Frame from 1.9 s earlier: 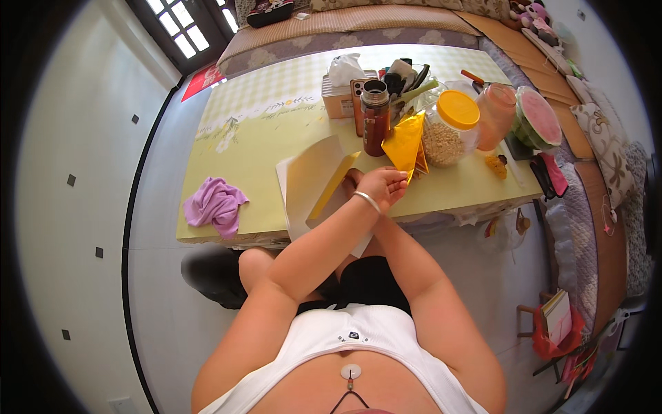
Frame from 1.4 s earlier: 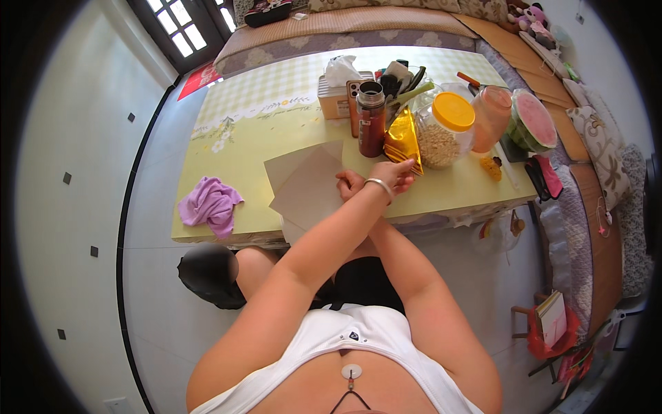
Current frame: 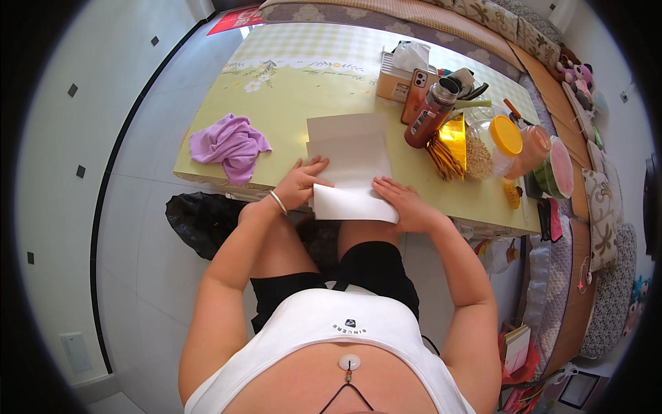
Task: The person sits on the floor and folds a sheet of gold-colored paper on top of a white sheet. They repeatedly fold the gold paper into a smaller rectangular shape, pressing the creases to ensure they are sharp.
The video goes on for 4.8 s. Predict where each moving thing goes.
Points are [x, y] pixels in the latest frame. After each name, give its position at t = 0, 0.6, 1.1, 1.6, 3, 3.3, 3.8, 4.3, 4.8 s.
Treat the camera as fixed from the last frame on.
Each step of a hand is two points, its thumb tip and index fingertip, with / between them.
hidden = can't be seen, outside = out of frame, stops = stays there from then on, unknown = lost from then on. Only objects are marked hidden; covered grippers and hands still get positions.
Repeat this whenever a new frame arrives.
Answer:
gold foil paper sheet with white back: [352, 178] [349, 172] [349, 170] [349, 172] [347, 173] [348, 160] [348, 165] [351, 163] [347, 168]
left hand: [318, 189]/[332, 187] [317, 187]/[311, 187] [315, 181]/[308, 184] [314, 183]/[306, 189] [311, 166]/[313, 152] [314, 154]/[320, 146] [319, 150]/[317, 150] [321, 144]/[321, 143] [320, 154]/[313, 157]
right hand: [388, 229]/[375, 186] [375, 173]/[383, 175] [376, 172]/[384, 177] [381, 176]/[388, 182] [377, 175]/[386, 156] [380, 156]/[385, 146] [382, 157]/[380, 163] [384, 162]/[382, 169] [383, 167]/[382, 175]

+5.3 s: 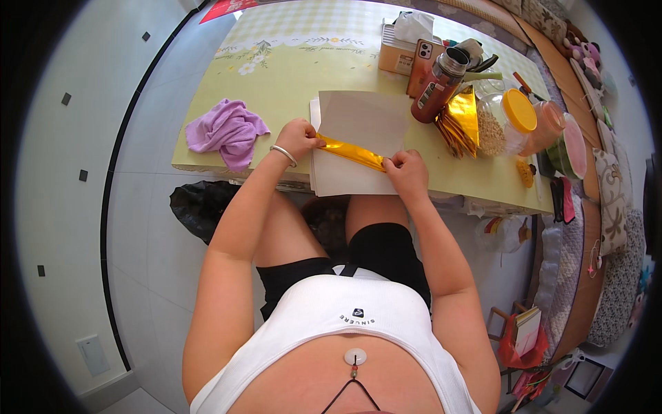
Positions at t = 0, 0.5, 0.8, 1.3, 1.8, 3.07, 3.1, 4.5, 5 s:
gold foil paper sheet with white back: [352, 152] [350, 155] [346, 151] [351, 153] [351, 155] [348, 139] [347, 139] [349, 147] [346, 148]
left hand: [322, 144]/[312, 140] [322, 145]/[312, 142] [321, 145]/[311, 141] [344, 166]/[341, 143] [330, 166]/[320, 138] [305, 124]/[314, 112] [315, 136]/[322, 123] [356, 181]/[348, 149] [357, 184]/[345, 153]
right hand: [386, 160]/[393, 165] [385, 169]/[390, 168] [373, 168]/[368, 147] [350, 186]/[352, 157] [386, 179]/[385, 162] [377, 173]/[378, 172] [377, 173]/[378, 172] [379, 144]/[386, 149] [376, 143]/[385, 148]

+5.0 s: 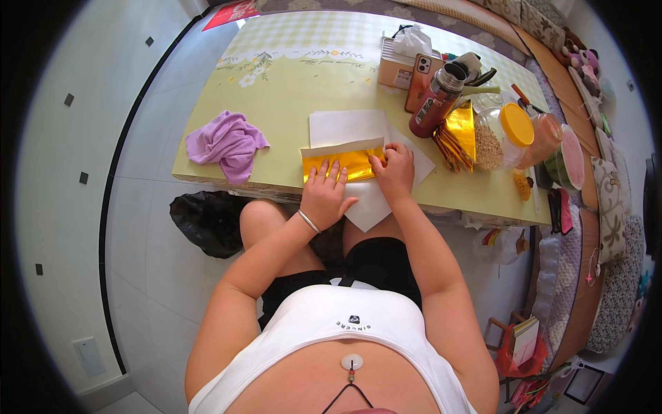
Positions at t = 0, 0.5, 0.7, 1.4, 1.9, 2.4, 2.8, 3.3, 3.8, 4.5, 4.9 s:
gold foil paper sheet with white back: [344, 162] [344, 163] [344, 166] [344, 142] [340, 143] [342, 138] [342, 140] [343, 142] [346, 164] stops
left hand: [355, 198]/[343, 168] [355, 204]/[347, 171] [345, 214]/[332, 171] [339, 173]/[337, 165] [355, 171]/[353, 167] [353, 156]/[345, 160] [350, 155]/[343, 159] [330, 164]/[327, 160] [315, 179]/[326, 170] [324, 169]/[317, 165] [327, 167]/[318, 165]
right hand: [374, 158]/[383, 162] [358, 174]/[362, 152] [367, 189]/[370, 162] [377, 171]/[376, 168] [372, 166]/[373, 162] [378, 153]/[380, 143] [348, 188]/[355, 151] [345, 193]/[346, 158] [368, 183]/[364, 175] [342, 181]/[350, 180] [343, 180]/[335, 161]

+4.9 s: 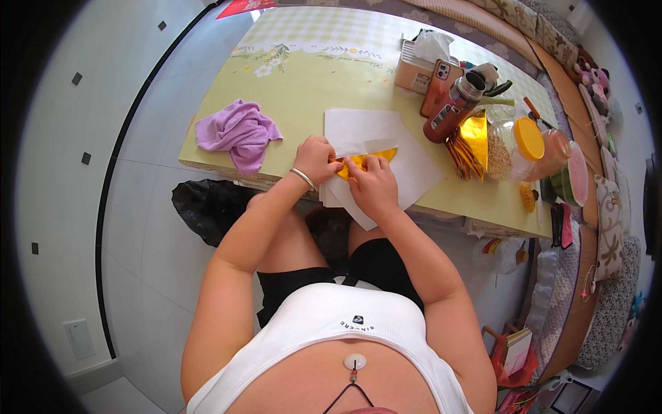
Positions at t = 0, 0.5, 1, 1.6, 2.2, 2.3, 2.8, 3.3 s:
gold foil paper sheet with white back: [359, 161] [359, 161] [359, 159] [359, 166] [360, 168] [360, 168] [361, 155] [358, 140]
left hand: [339, 165]/[329, 161] [329, 159]/[324, 140] [331, 176]/[338, 161] [343, 160]/[343, 144] [330, 183]/[334, 164] [333, 180]/[335, 164] [332, 171]/[334, 156] [323, 144]/[321, 142]
right hand: [354, 179]/[348, 159] [353, 177]/[349, 161] [353, 178]/[349, 161] [381, 151]/[374, 127] [389, 173]/[388, 152] [390, 173]/[387, 152] [391, 150]/[390, 145] [395, 144]/[392, 145]

